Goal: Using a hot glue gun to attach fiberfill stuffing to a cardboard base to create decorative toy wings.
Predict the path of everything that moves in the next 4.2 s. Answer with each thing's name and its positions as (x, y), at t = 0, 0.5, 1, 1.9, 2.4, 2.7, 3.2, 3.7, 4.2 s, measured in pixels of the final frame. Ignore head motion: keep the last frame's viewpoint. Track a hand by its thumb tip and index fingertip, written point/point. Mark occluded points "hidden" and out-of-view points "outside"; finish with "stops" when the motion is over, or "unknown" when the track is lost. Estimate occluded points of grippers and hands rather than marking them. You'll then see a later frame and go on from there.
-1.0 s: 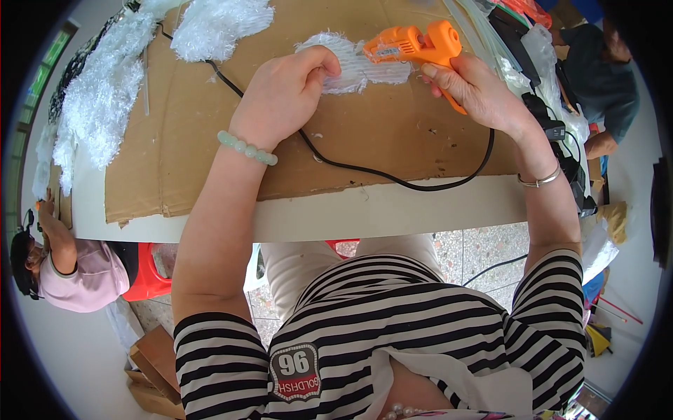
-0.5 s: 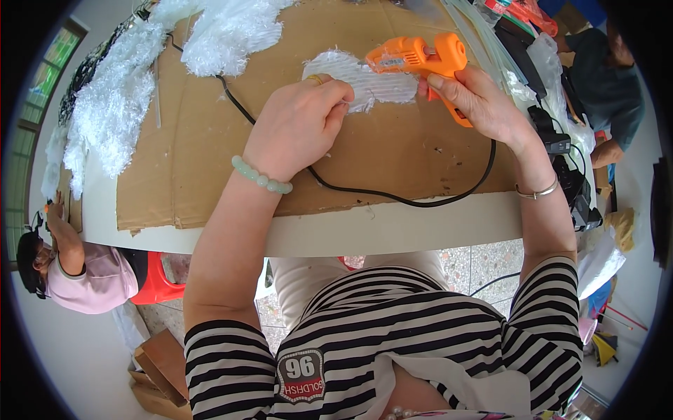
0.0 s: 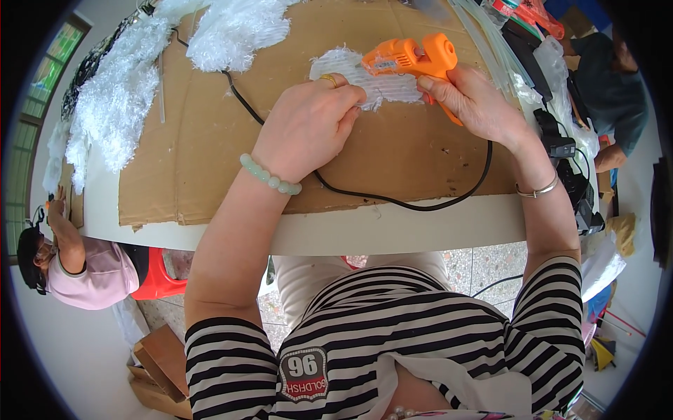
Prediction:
orange hot glue gun: (419, 60) (402, 51) (384, 45) (439, 40) (427, 37) (439, 20) (406, 22) (423, 31) (424, 30)
right hand: (422, 82)/(435, 96) (402, 69)/(423, 84) (386, 68)/(414, 76) (447, 49)/(430, 65) (429, 51)/(408, 62) (436, 32)/(417, 39) (402, 38)/(390, 45) (422, 43)/(416, 52) (421, 47)/(408, 54)

